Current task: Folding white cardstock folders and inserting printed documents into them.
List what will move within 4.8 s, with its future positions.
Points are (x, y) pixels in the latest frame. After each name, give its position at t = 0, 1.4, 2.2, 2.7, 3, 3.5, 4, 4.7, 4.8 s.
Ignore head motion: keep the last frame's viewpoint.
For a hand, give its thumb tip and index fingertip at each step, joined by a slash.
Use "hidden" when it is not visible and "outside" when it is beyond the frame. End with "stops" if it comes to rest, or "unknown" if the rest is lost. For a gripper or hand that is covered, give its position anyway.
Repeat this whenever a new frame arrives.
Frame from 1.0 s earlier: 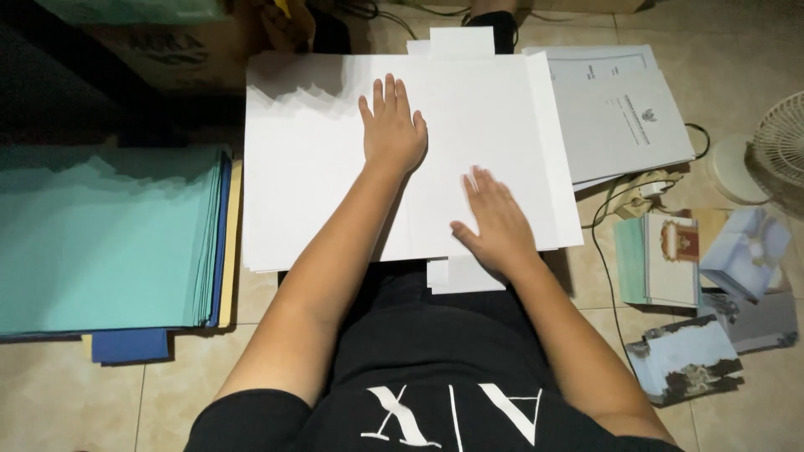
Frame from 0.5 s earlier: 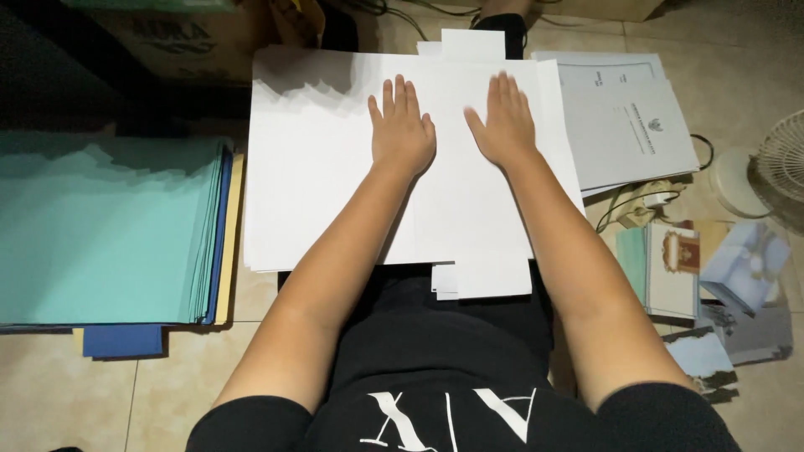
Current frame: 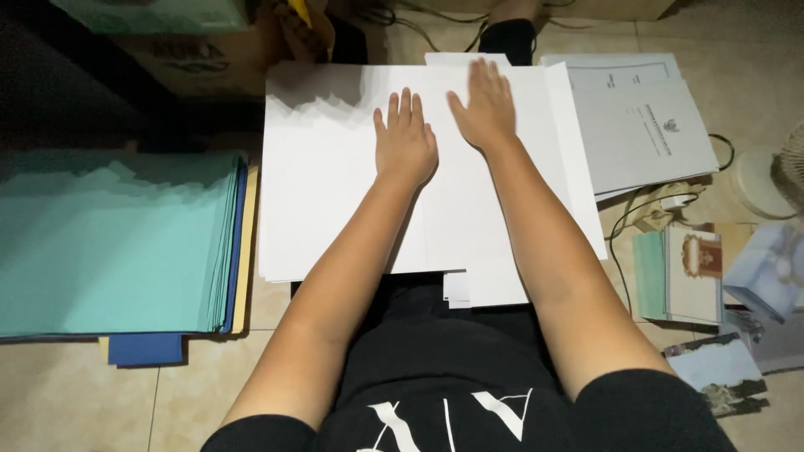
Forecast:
left hand: (426, 129)/(411, 97) (436, 185)/(430, 151) (435, 105)/(420, 78) (425, 148)/(423, 121) (422, 151)/(414, 121) (423, 153)/(415, 124) (435, 159)/(428, 126) (440, 158)/(431, 125) (442, 157)/(432, 127)
right hand: (453, 94)/(477, 63) (506, 104)/(537, 87) (507, 110)/(538, 93) (430, 126)/(441, 99) (500, 98)/(527, 72) (522, 194)/(543, 160) (504, 175)/(526, 134) (576, 200)/(599, 181) (576, 199)/(594, 183)

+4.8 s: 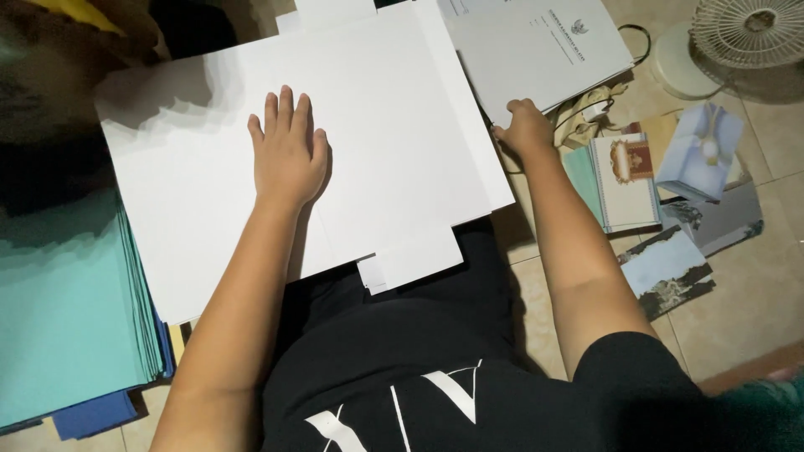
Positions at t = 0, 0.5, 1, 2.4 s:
white printed document with Garuda emblem: (545, 46) (545, 46) (543, 38) (412, 119)
left hand: (320, 131)/(303, 99) (321, 129)/(304, 99) (320, 131)/(305, 101) (293, 135)/(292, 109)
right hand: (496, 131)/(511, 109) (508, 131)/(512, 109) (529, 102)/(525, 101) (496, 154)/(507, 106)

